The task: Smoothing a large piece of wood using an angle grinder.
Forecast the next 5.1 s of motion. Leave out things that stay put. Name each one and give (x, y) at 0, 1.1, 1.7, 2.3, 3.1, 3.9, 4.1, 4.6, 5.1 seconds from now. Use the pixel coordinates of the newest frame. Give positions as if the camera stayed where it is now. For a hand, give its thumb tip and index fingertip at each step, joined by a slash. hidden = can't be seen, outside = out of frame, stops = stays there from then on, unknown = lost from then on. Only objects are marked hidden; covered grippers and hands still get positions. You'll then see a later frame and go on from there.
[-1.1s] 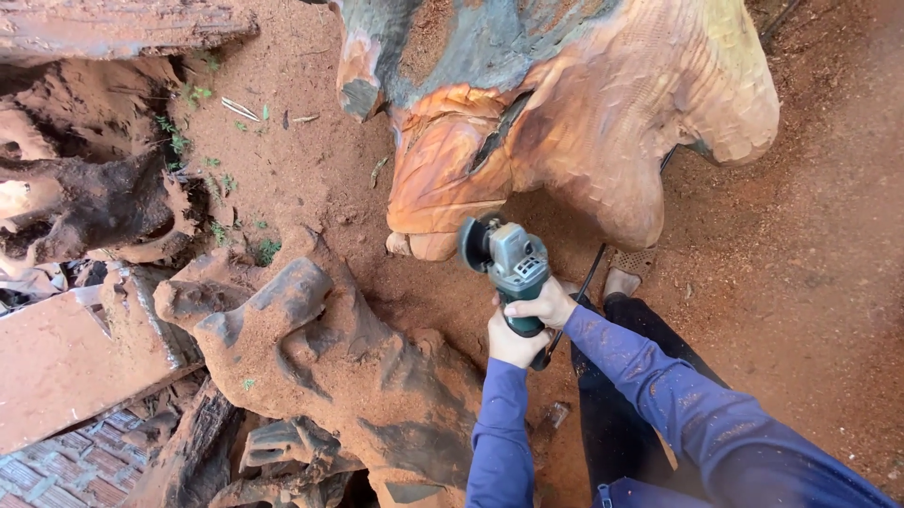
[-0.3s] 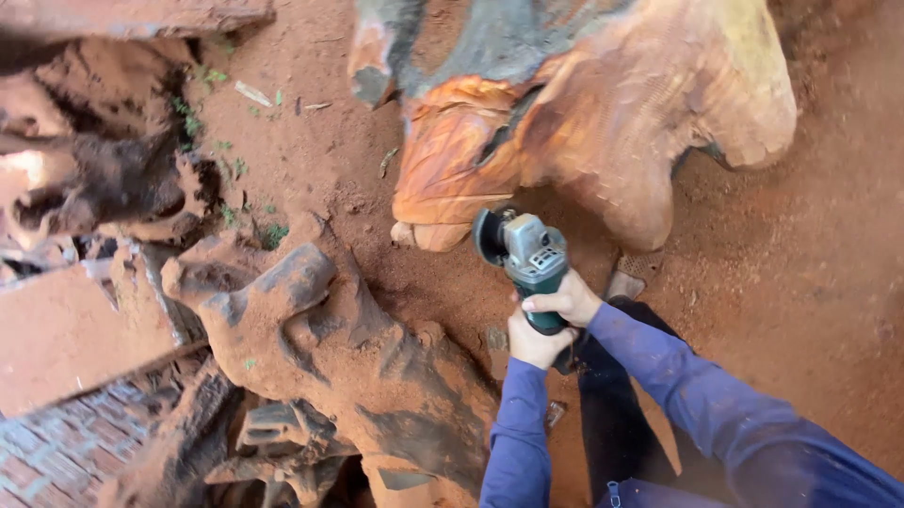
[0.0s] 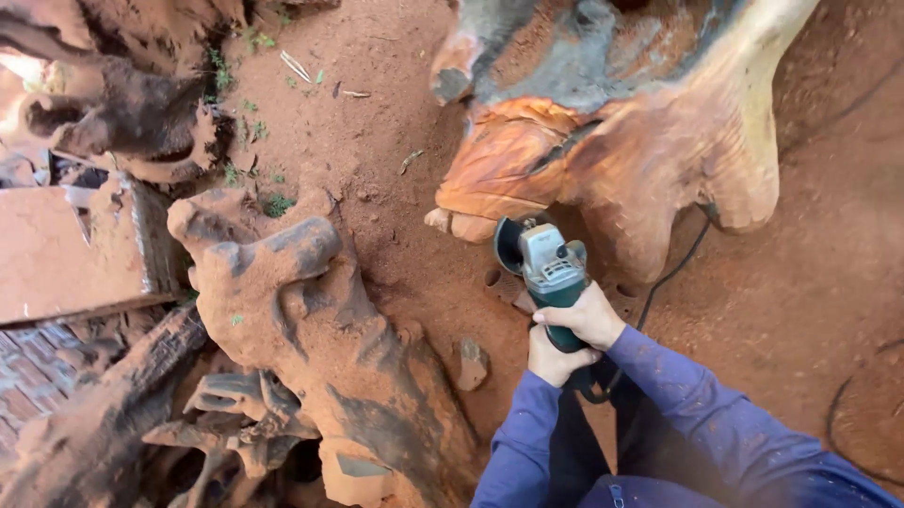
teal and silver angle grinder: (554, 278) (467, 255) (470, 247) (479, 245) (503, 239) (542, 240) (554, 243) (542, 259) (519, 250)
left hand: (605, 352)/(583, 324) (515, 319)/(513, 292) (525, 308)/(521, 279) (537, 309)/(530, 283) (569, 312)/(557, 289) (603, 298)/(587, 272) (612, 300)/(593, 269) (601, 320)/(576, 279) (584, 325)/(560, 285)
right hand: (527, 316)/(542, 290) (424, 270)/(470, 262) (432, 262)/(475, 256) (446, 262)/(485, 258) (475, 265)/(506, 256) (524, 267)/(544, 258) (537, 272)/(558, 261) (527, 288)/(542, 270) (499, 275)/(523, 261)

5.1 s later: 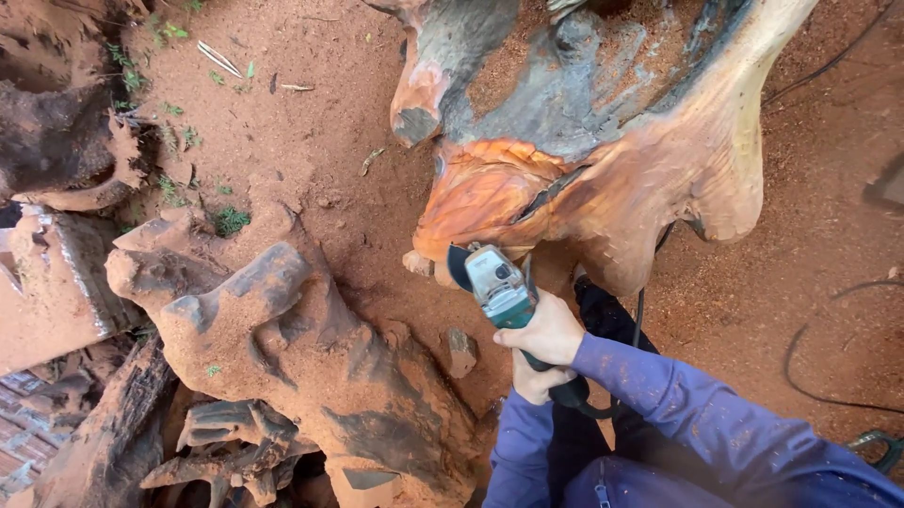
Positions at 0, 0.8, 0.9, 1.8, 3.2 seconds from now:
teal and silver angle grinder: (506, 299) (480, 304) (480, 305) (514, 298) outside
left hand: (579, 372)/(551, 328) (564, 388)/(544, 349) (562, 386)/(545, 348) (581, 362)/(553, 322) outside
right hand: (491, 338)/(511, 310) (462, 345)/(486, 316) (462, 345)/(487, 317) (501, 334)/(515, 308) outside

